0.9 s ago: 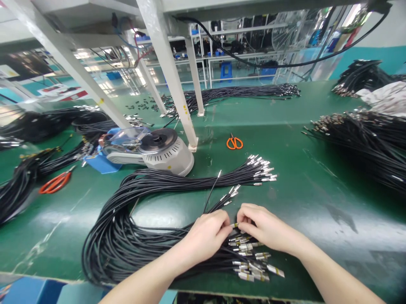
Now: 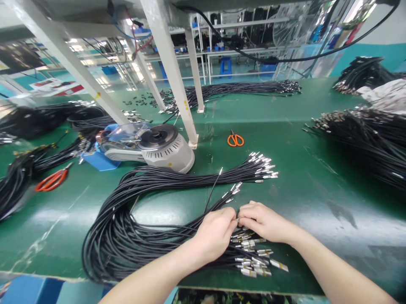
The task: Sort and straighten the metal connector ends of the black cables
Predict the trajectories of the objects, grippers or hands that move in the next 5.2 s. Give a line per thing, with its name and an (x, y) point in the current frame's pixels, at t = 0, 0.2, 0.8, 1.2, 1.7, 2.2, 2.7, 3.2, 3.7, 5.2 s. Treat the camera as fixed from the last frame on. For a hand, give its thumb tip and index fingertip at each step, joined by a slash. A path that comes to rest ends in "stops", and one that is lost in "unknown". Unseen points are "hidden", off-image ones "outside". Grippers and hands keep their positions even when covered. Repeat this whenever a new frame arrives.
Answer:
black cable with metal connector: (237, 220) (237, 220) (227, 199) hidden hidden hidden hidden hidden hidden hidden
black cable with metal connector: hidden hidden (246, 228) (246, 214) (248, 213) (249, 213) (238, 192) hidden hidden hidden
black cable with metal connector: hidden hidden hidden hidden hidden hidden (268, 236) (268, 211) stops
left hand: (234, 219)/(233, 228) (234, 219)/(234, 228) (228, 204)/(230, 196) (244, 216)/(241, 221) (247, 212)/(244, 221) (246, 213)/(246, 221) (245, 213)/(246, 208) (267, 210)/(262, 221) (266, 210)/(259, 220) (269, 209)/(265, 222)
right hand: (238, 219)/(244, 230) (238, 218)/(242, 230) (253, 220)/(254, 228) (251, 210)/(251, 219) (249, 210)/(254, 222) (253, 211)/(256, 220) (283, 240)/(276, 242) (274, 208)/(276, 222) stops

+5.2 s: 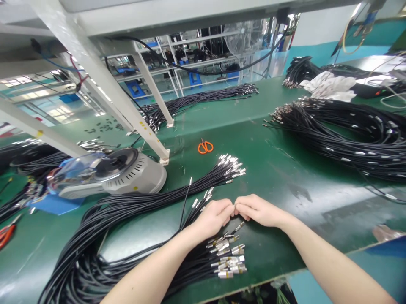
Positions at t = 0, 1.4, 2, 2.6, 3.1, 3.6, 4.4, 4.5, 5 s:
black cable with metal connector: (234, 207) (209, 190) hidden hidden hidden hidden hidden hidden hidden
black cable with metal connector: hidden hidden hidden hidden hidden (209, 242) (204, 230) (205, 229) (209, 228)
left hand: (234, 205)/(233, 218) (207, 193)/(209, 198) (233, 224)/(231, 235) (234, 218)/(235, 231) (234, 216)/(236, 229) (201, 245)/(200, 248) (200, 230)/(203, 241) (201, 230)/(202, 242) (205, 229)/(205, 241)
right hand: (237, 205)/(240, 217) (237, 217)/(233, 218) (237, 214)/(237, 218) (237, 216)/(244, 226) (236, 214)/(242, 225) (221, 231)/(221, 236) (208, 225)/(210, 233) (209, 225)/(214, 234) (209, 225)/(218, 235)

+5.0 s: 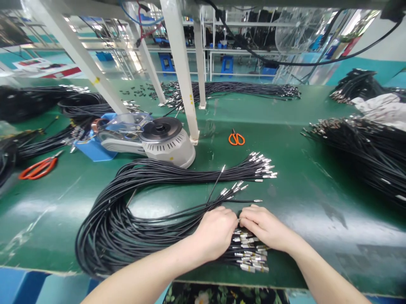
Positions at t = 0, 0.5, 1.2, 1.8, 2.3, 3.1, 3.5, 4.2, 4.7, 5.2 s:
black cable with metal connector: (239, 220) (239, 219) (230, 195) hidden hidden hidden hidden hidden hidden hidden
black cable with metal connector: hidden hidden hidden (236, 213) (238, 217) (237, 222) (236, 214) (225, 190) hidden hidden
left hand: (236, 221)/(231, 231) (238, 219)/(235, 231) (225, 206)/(229, 196) (235, 216)/(229, 226) (238, 219)/(233, 231) (237, 222)/(233, 235) (237, 218)/(232, 231) (221, 193)/(223, 180) (245, 223)/(238, 229) (247, 219)/(240, 230)
right hand: (241, 218)/(247, 230) (240, 218)/(246, 230) (243, 216)/(240, 220) (243, 213)/(244, 225) (242, 218)/(248, 232) (239, 222)/(247, 236) (244, 221)/(244, 233) (254, 226)/(250, 230) (253, 219)/(257, 229) (251, 220)/(261, 231)

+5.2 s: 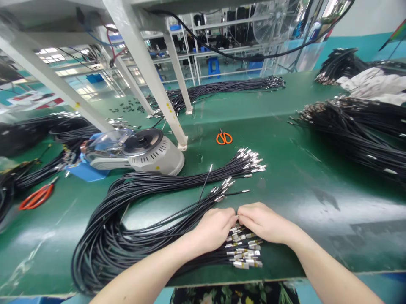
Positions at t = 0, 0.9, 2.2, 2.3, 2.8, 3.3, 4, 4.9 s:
black cable with metal connector: (237, 217) (222, 205) hidden hidden hidden hidden hidden hidden
black cable with metal connector: hidden hidden (234, 220) (234, 221) (220, 197) hidden hidden hidden
left hand: (236, 215)/(230, 228) (223, 224)/(226, 220) (232, 219)/(230, 231) (232, 219)/(231, 230) (218, 199)/(220, 204) (231, 227)/(227, 234) (233, 221)/(229, 231) (236, 227)/(231, 234)
right hand: (240, 216)/(250, 225) (242, 221)/(239, 227) (236, 219)/(243, 229) (236, 219)/(243, 229) (243, 223)/(239, 226) (242, 220)/(239, 224) (238, 219)/(245, 229) (242, 215)/(244, 222)

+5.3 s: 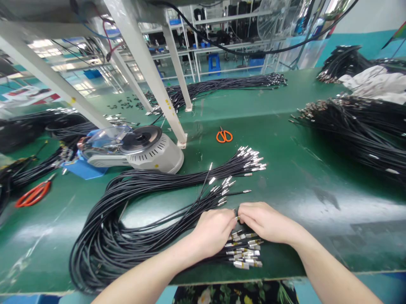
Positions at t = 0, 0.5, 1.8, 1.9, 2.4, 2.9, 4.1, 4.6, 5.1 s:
black cable with metal connector: (237, 219) (237, 217) (223, 193) (207, 168) hidden hidden hidden hidden hidden
black cable with metal connector: hidden hidden hidden hidden (231, 229) (226, 222) (204, 196) hidden hidden
left hand: (235, 218)/(231, 230) (236, 217)/(233, 229) (222, 193)/(223, 206) (208, 172)/(210, 181) (227, 233)/(223, 237) (224, 225)/(222, 233) (203, 199)/(203, 204) (233, 229)/(229, 236) (231, 226)/(229, 234)
right hand: (241, 216)/(247, 226) (241, 215)/(245, 225) (244, 230)/(242, 235) (245, 231)/(244, 237) (239, 218)/(241, 226) (230, 220)/(234, 229) (243, 222)/(240, 227) (240, 221)/(241, 228) unknown

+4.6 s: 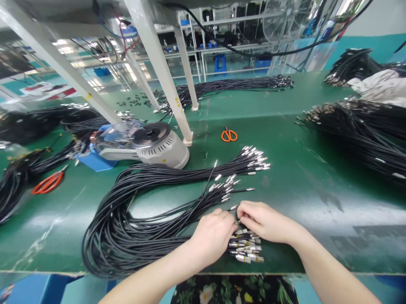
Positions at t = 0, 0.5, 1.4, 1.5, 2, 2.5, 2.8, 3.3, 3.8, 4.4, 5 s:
black cable with metal connector: (237, 222) (239, 220) (217, 190) (205, 183) hidden hidden hidden hidden hidden hidden hidden
black cable with metal connector: hidden hidden hidden hidden (238, 221) (240, 222) (233, 206) (225, 193) hidden hidden hidden
left hand: (236, 224)/(232, 231) (234, 221)/(232, 229) (216, 195)/(216, 203) (207, 189)/(208, 193) (235, 223)/(231, 232) (236, 221)/(232, 232) (227, 208)/(226, 219) (221, 210)/(223, 196) (229, 231)/(229, 232) (217, 263)/(218, 251) (229, 222)/(223, 216)

